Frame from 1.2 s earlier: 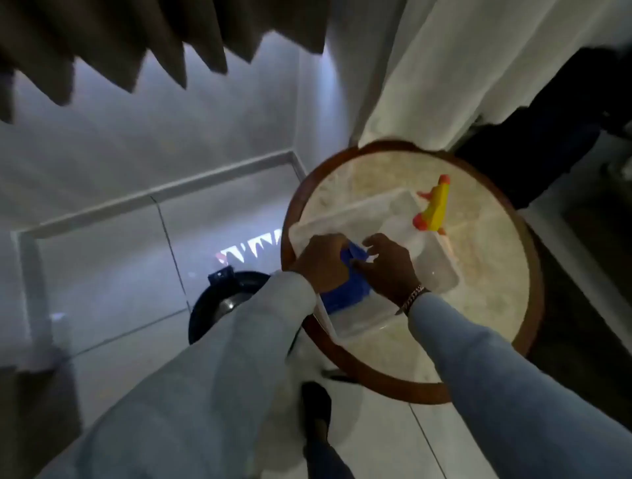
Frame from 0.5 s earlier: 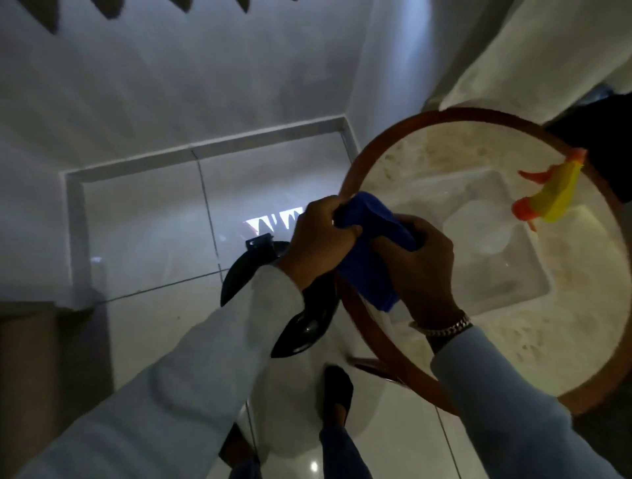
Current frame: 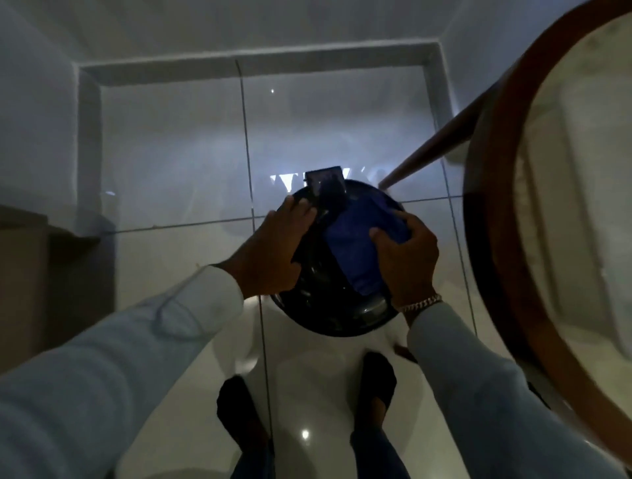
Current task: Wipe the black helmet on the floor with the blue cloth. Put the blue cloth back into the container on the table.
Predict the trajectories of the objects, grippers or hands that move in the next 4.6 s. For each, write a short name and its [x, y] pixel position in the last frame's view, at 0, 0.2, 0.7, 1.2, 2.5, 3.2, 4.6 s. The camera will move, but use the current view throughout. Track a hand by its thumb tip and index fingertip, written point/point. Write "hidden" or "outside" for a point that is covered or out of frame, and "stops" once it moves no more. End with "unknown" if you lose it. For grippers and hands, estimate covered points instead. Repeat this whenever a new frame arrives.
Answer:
blue cloth: [363, 240] [358, 246] [357, 234] [340, 222] [354, 246] [352, 244] [381, 282]
left hand: [305, 263]/[312, 201] [313, 295]/[306, 204] [307, 295]/[318, 203] [306, 294]/[316, 201] [293, 251]/[346, 179] [292, 252]/[345, 179] [354, 273]/[342, 264]
right hand: [373, 230]/[386, 213] [362, 236]/[382, 206] [336, 246]/[354, 212] [320, 236]/[336, 204] [332, 261]/[349, 229] [319, 253]/[344, 225] [382, 293]/[422, 258]

